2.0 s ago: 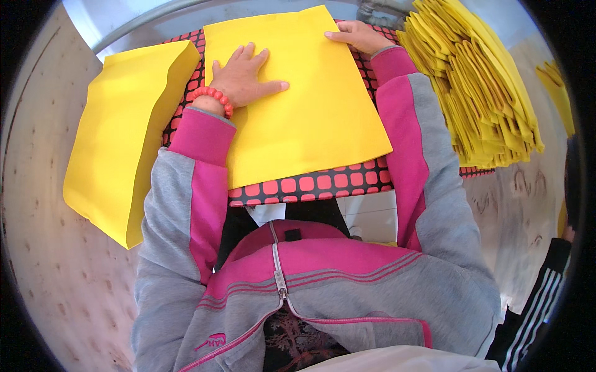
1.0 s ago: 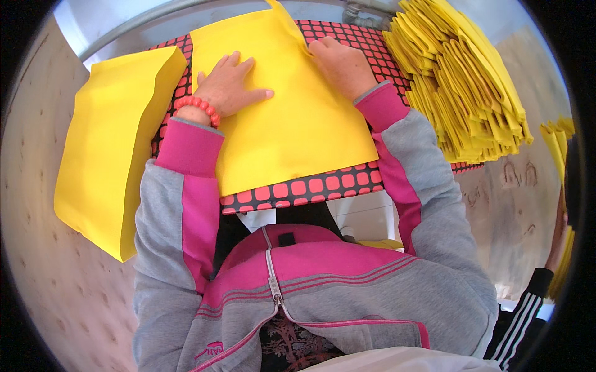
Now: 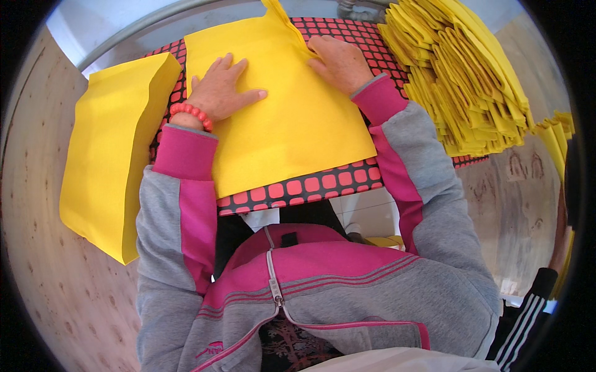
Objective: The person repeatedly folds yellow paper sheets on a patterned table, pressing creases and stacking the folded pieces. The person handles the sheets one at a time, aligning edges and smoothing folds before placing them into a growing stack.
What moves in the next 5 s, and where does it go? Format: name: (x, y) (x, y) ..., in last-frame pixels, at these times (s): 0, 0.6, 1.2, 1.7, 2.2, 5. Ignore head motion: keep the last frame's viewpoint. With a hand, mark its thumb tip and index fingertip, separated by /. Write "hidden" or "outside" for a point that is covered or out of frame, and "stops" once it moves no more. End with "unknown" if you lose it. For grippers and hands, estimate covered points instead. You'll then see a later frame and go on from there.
yellow paper sheet: (272, 108) (276, 107) (277, 94) (281, 108) stops
left hand: (261, 95)/(239, 62) (250, 94)/(235, 62) (263, 95)/(246, 68) (263, 85)/(244, 68) (257, 91)/(237, 76) (247, 94)/(234, 63)
right hand: (308, 59)/(313, 49) (305, 54)/(316, 57) (317, 57)/(321, 55) (315, 265)/(313, 258) (254, 226)/(247, 213) (452, 244)/(494, 216)

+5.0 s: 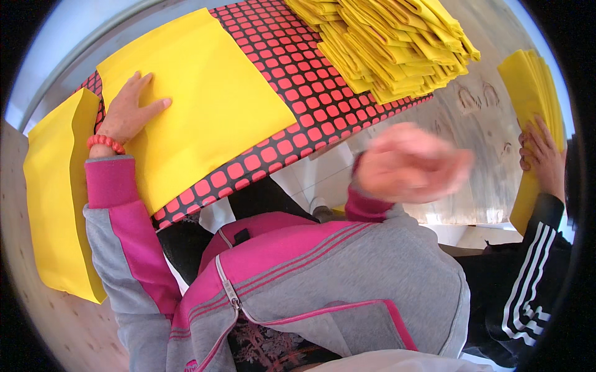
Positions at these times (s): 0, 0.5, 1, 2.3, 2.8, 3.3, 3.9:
left hand: (163, 103)/(147, 76) (163, 102)/(147, 75) (164, 102)/(147, 76) (157, 106)/(144, 78) (157, 111)/(144, 79) (157, 114)/(145, 80) (163, 113)/(147, 81)
right hand: (401, 191)/(444, 146) (426, 226)/(447, 134) (281, 95)/(283, 97) (309, 146)/(310, 121) (339, 201)/(301, 138) (361, 209)/(327, 154) (282, 145)/(293, 126)

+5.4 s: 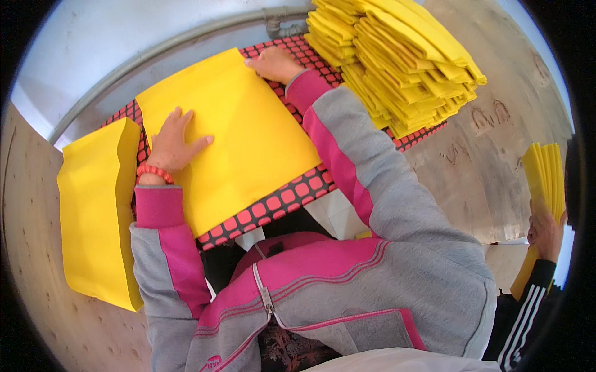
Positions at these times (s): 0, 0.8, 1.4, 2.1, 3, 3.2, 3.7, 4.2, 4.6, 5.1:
yellow paper sheet: (226, 138) (226, 137) (232, 143) (221, 134) (228, 125) stops
left hand: (207, 139)/(187, 113) (203, 140)/(184, 114) (201, 141)/(185, 112) (209, 139)/(187, 113) (203, 121)/(186, 100) stops
right hand: (246, 63)/(260, 69) (236, 58)/(251, 65) (228, 55)/(234, 64) (231, 64)/(238, 62) (237, 55)/(242, 64) (244, 63)/(251, 68) (246, 74)/(257, 75) stops

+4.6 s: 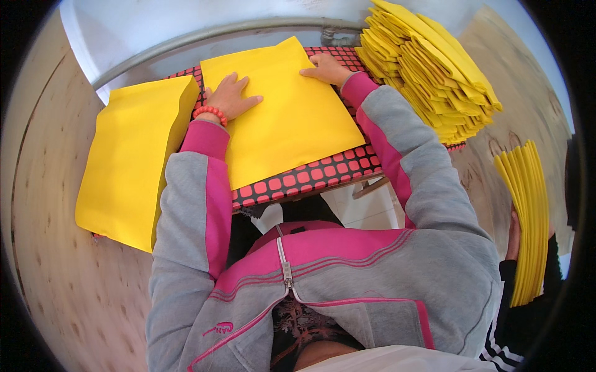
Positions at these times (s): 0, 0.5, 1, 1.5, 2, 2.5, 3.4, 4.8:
yellow paper sheet: (279, 110) (278, 110) (286, 113) (292, 125) (291, 120) (292, 118) (294, 115) (298, 119)
left hand: (259, 100)/(243, 79) (259, 101)/(243, 81) (266, 103)/(250, 83) (275, 109)/(274, 87) (272, 110)/(267, 93) (272, 110)/(261, 94) (276, 109)/(264, 88) (278, 109)/(265, 91)
right hand: (299, 72)/(309, 71) (299, 72)/(308, 72) (309, 78)/(312, 76) (316, 75)/(324, 81) (308, 62)/(313, 65) (308, 62)/(313, 64) (311, 64)/(312, 57) (330, 87)/(335, 80)

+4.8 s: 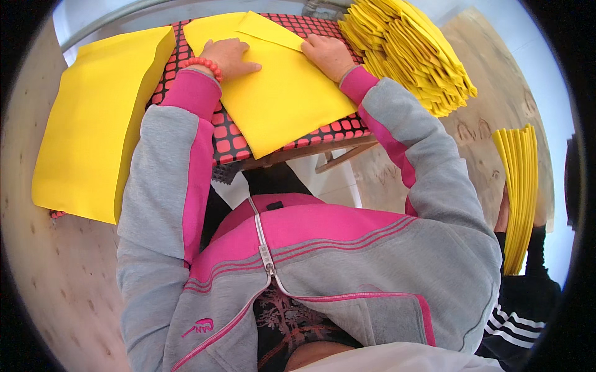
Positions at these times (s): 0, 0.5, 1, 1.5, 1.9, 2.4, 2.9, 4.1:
yellow paper sheet: (275, 82) (283, 74) (285, 70) (283, 73) (278, 74) (278, 57) (260, 61) (258, 85)
left hand: (257, 69)/(243, 52) (254, 67)/(239, 54) (254, 65)/(239, 55) (250, 63)/(234, 53) (249, 61)/(234, 54) (245, 59)/(232, 43) (295, 97)/(271, 61) (245, 128)/(243, 134)
right hand: (310, 54)/(316, 48) (316, 46)/(319, 46) (308, 29)/(308, 36) (300, 27)/(307, 28) (307, 30)/(304, 34) (309, 29)/(308, 34) (320, 48)/(315, 47) (309, 166)/(308, 163)

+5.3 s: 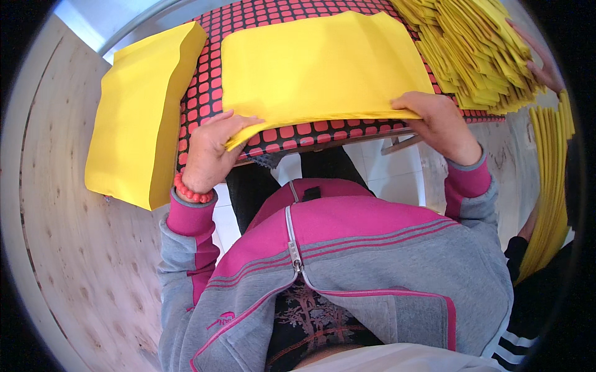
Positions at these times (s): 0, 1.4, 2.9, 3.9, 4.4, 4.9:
yellow paper sheet: (319, 70) (316, 64) (317, 65) (302, 66) (313, 65) (312, 66)
left hand: (250, 140)/(257, 121) (221, 91)/(219, 86) (215, 112)/(201, 88) (218, 109)/(202, 92) (299, 116)/(288, 78) (351, 137)/(336, 88)
right hand: (412, 118)/(400, 104) (404, 64)/(411, 53) stops

